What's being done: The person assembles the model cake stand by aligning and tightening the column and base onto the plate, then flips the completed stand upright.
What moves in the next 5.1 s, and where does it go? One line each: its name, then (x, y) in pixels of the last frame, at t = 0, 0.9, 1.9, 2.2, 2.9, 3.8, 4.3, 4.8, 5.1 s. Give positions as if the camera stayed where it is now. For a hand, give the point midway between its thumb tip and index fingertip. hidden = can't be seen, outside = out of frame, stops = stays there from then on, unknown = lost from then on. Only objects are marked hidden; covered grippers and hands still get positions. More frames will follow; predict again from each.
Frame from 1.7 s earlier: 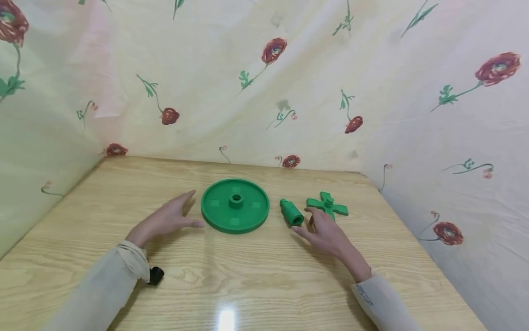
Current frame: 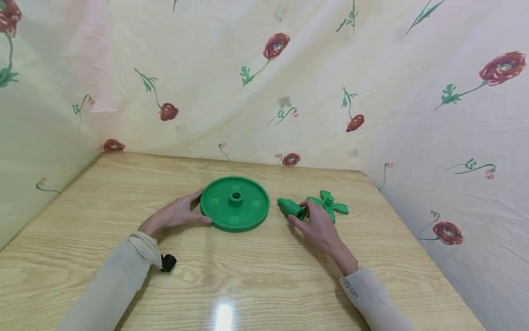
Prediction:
green cylindrical column: (291, 209) (267, 192) (243, 189) (241, 187) (238, 186) stops
right hand: (304, 213) (280, 189) (255, 181) (252, 179) (245, 177) stops

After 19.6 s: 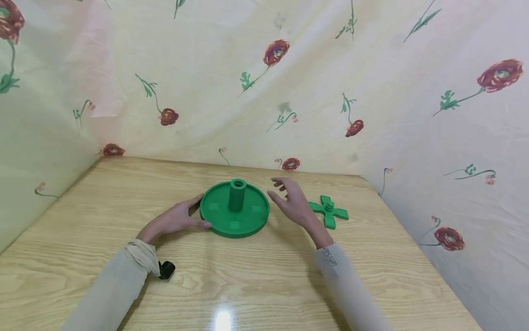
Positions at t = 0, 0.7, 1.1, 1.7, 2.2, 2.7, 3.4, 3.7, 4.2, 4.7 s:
green cross-shaped base: (328, 210) (328, 210) (328, 210) (328, 210) (329, 210) (328, 209) (318, 197) (309, 190) (290, 185) (275, 183)
right hand: (279, 186) (333, 194) (351, 200) (351, 209) (350, 213) (348, 217) (340, 205) (332, 199) (314, 193) (299, 190)

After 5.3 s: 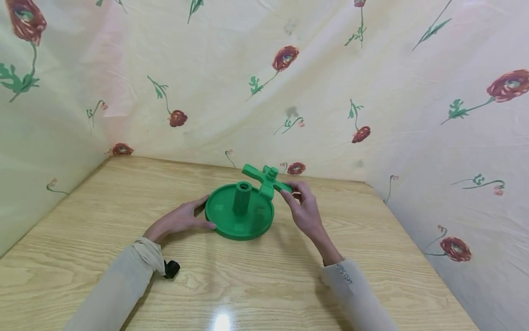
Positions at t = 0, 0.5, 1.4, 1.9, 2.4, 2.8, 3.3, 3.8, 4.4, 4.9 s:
green cross-shaped base: (268, 180) (262, 168) (252, 172) (246, 178) stops
right hand: (290, 188) (281, 182) (271, 180) (267, 185) (265, 189) (268, 193) (266, 195) (263, 198) (261, 200) (265, 195)

